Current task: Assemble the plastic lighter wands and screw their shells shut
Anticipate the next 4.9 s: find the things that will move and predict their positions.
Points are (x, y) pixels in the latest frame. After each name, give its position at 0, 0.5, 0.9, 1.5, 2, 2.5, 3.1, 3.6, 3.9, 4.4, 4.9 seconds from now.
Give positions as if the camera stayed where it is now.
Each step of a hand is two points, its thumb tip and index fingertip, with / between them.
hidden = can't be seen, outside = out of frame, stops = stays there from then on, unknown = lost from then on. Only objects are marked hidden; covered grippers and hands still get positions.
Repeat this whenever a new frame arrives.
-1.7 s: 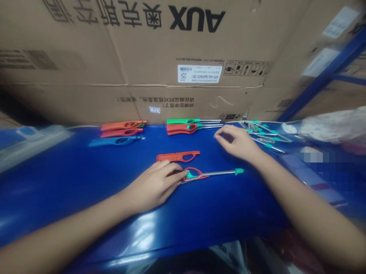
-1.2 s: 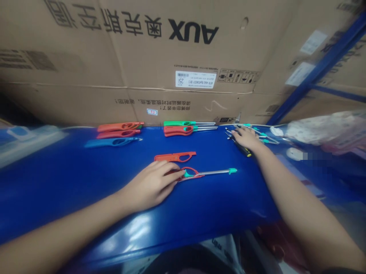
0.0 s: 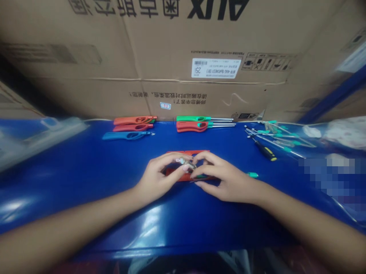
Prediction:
small metal lighter component: (184, 162) (183, 161) (190, 166) (193, 171) (193, 172) stops
left hand: (188, 167)/(191, 163) (186, 166)/(186, 166) (185, 167)/(190, 170) (187, 171)/(192, 173) (187, 172)/(192, 175) (187, 172)/(192, 174) (187, 175)/(193, 175) (187, 175)/(193, 176) (188, 175)/(194, 176) stops
right hand: (200, 183)/(190, 180) (199, 178)/(201, 179) (197, 174)/(201, 174) (198, 175)/(201, 175) (197, 176)/(201, 176) stops

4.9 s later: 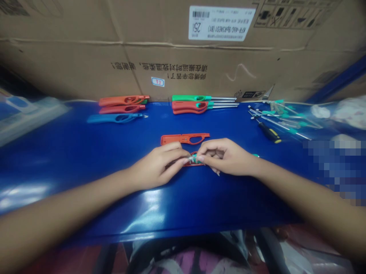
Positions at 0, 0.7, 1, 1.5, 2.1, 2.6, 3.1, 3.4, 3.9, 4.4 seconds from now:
small metal lighter component: (192, 158) (193, 159) (193, 159) (192, 157) (192, 157) (193, 158) (192, 157) (192, 157) (190, 157) (183, 160)
left hand: (186, 162)/(192, 161) (187, 163)/(194, 161) (187, 163)/(194, 162) (186, 161)/(192, 158) (187, 162)/(193, 157) (188, 164)/(194, 159) (188, 163)/(194, 157) (187, 162)/(194, 157) (184, 161)/(192, 155) (177, 166)/(179, 163)
right hand: (196, 160)/(199, 163) (196, 160)/(200, 164) (196, 160)/(199, 164) (196, 156)/(198, 158) (195, 156)/(197, 160) (195, 158)/(198, 162) (194, 159)/(196, 159) (194, 158)/(196, 159) (195, 158)/(195, 159) (204, 161)/(197, 158)

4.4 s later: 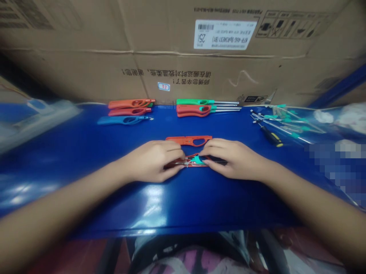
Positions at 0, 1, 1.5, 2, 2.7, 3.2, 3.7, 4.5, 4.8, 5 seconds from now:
orange plastic half-shell cover: (189, 141) (189, 141) (189, 141) (189, 141) (189, 141) (188, 141) (189, 142) (192, 142) (191, 148) (192, 152)
left hand: (181, 166)/(183, 164) (182, 163)/(187, 164) (182, 163)/(187, 165) (183, 163)/(187, 163) (182, 163)/(187, 164) (182, 163)/(187, 163) (176, 146)/(182, 144) (183, 145)/(186, 137) (185, 160)/(189, 145) (184, 162)/(189, 150)
right hand: (207, 162)/(200, 159) (205, 171)/(190, 161) (203, 174)/(190, 162) (206, 162)/(195, 158) (205, 169)/(188, 161) (207, 159)/(194, 154) (217, 145)/(204, 144) (209, 149)/(202, 133) (206, 154)/(201, 140) (205, 160)/(202, 147)

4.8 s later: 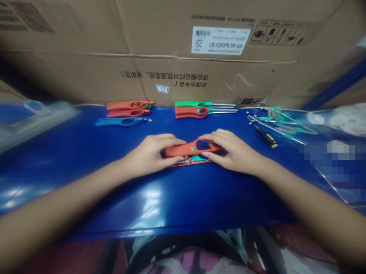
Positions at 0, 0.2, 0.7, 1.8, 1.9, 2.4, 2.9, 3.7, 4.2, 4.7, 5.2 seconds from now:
orange lighter body with metal wand and green trigger: (190, 161) (190, 161) (191, 161) (191, 154) (192, 152) (195, 156) (191, 162) (191, 156) (191, 155) (189, 144) (189, 145)
orange plastic half-shell cover: (189, 148) (190, 153) (190, 158) (191, 153) (192, 150) (195, 156) (191, 162) (190, 156) (190, 154) (188, 144) (187, 144)
left hand: (183, 160)/(187, 146) (182, 163)/(187, 151) (182, 167)/(186, 157) (184, 161)/(185, 156) (184, 159)/(185, 153) (189, 151)/(195, 150) (189, 172)/(199, 161) (186, 165)/(195, 156) (185, 160)/(191, 152) (182, 151)/(185, 143) (180, 149)/(185, 141)
right hand: (204, 155)/(198, 141) (202, 160)/(199, 148) (202, 164)/(198, 153) (208, 155)/(207, 151) (209, 152)/(208, 149) (207, 157)/(199, 148) (203, 166)/(196, 161) (208, 158)/(207, 154) (208, 158)/(210, 153) (233, 140)/(235, 129) (218, 144)/(212, 140)

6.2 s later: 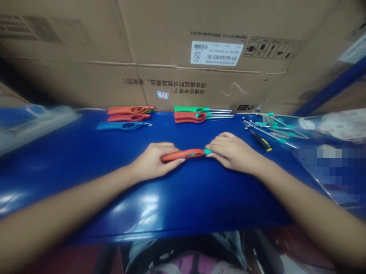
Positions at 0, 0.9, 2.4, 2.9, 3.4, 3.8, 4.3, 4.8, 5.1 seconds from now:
orange lighter body with metal wand and green trigger: (185, 155) (189, 156) (191, 158) (189, 165) (196, 161) (201, 161) (200, 159) (200, 163) (198, 165)
orange plastic half-shell cover: (185, 154) (189, 155) (191, 157) (188, 164) (194, 160) (199, 160) (198, 159) (199, 163) (197, 165)
black and yellow screwdriver: (261, 142) (261, 142) (261, 142) (261, 142) (261, 142) (259, 134) (256, 124) (209, 127) (172, 118)
left hand: (184, 160)/(183, 158) (184, 163)/(187, 155) (187, 164)/(186, 160) (190, 171)/(189, 169) (186, 167)/(190, 155) (185, 166)/(189, 156) (185, 165)/(188, 156) (187, 172)/(190, 159) (188, 179)/(190, 162)
right hand: (208, 154)/(206, 152) (210, 155)/(210, 156) (202, 161)/(203, 159) (195, 168)/(199, 168) (201, 158)/(207, 162) (238, 136)/(242, 127) (253, 129)/(254, 122) (206, 128)/(205, 125) (169, 121)/(169, 117)

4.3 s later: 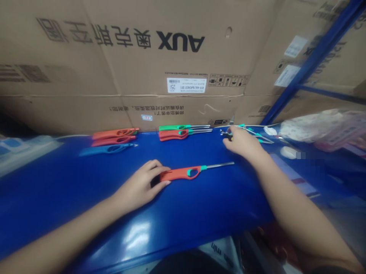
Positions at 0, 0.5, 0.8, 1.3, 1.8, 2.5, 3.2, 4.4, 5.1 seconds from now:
black and yellow screwdriver: (228, 136) (182, 144) (146, 141) (130, 127) (133, 122) (173, 132) (180, 147) (183, 149) (180, 151)
tiny silver screw: hidden hidden hidden (124, 146) (124, 144) (155, 151) (162, 170) (164, 176) (162, 178)
left hand: (169, 181)/(173, 172) (172, 188)/(175, 174) (173, 194)/(174, 177) (170, 194)/(174, 179) (169, 194)/(173, 178) (167, 190)/(172, 176) (166, 174)/(167, 169) (168, 178)/(168, 178) (167, 179)/(168, 179)
right hand: (227, 140)/(228, 134) (184, 145)/(185, 142) (152, 142)/(152, 139) (135, 126)/(142, 128) (140, 122)/(144, 125) (184, 126)/(185, 133) (189, 138)/(189, 143) (191, 141)/(190, 146) (189, 143)/(189, 148)

